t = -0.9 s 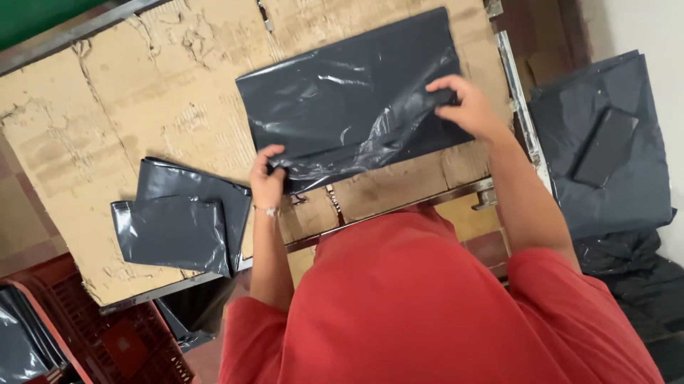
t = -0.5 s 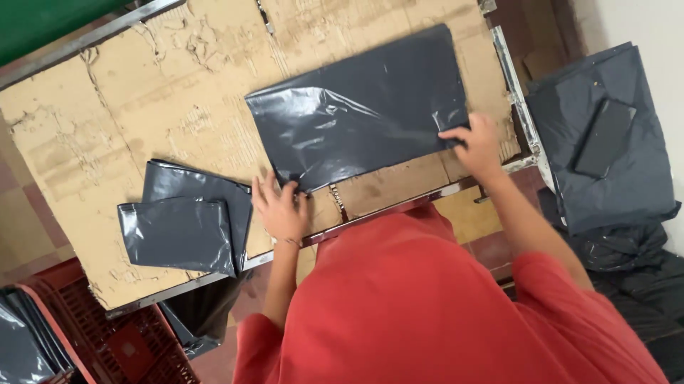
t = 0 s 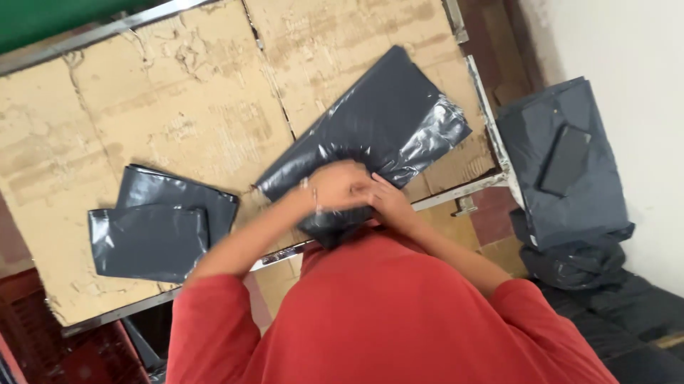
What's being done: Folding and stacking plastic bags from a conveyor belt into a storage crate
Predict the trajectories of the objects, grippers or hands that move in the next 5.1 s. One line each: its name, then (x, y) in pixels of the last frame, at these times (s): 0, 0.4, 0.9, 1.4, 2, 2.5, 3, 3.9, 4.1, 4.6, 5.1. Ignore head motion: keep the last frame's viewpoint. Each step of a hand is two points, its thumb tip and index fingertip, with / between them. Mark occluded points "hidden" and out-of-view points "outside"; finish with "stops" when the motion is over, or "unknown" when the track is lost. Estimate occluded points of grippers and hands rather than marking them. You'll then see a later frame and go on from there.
large black plastic bag bundle: (369, 133) (398, 128) (419, 130) (357, 144) (266, 225) (159, 218) (164, 224) outside outside outside outside
small pile of folded black plastic bags: (162, 226) (162, 226) (162, 226) (168, 233) (198, 205) hidden hidden hidden hidden hidden hidden
left hand: (379, 202)/(364, 193) (350, 119)/(340, 121) (387, 99)/(377, 92) (134, 201)/(120, 202) (135, 195)/(122, 198) (110, 231)/(102, 232) (159, 209)/(115, 201) unknown
right hand: (367, 210)/(357, 197) (431, 166)/(423, 171) (438, 174)/(448, 166) (386, 134)/(394, 121) (273, 231)/(276, 196) (204, 212)/(215, 194) (186, 278)/(168, 245) outside outside outside outside

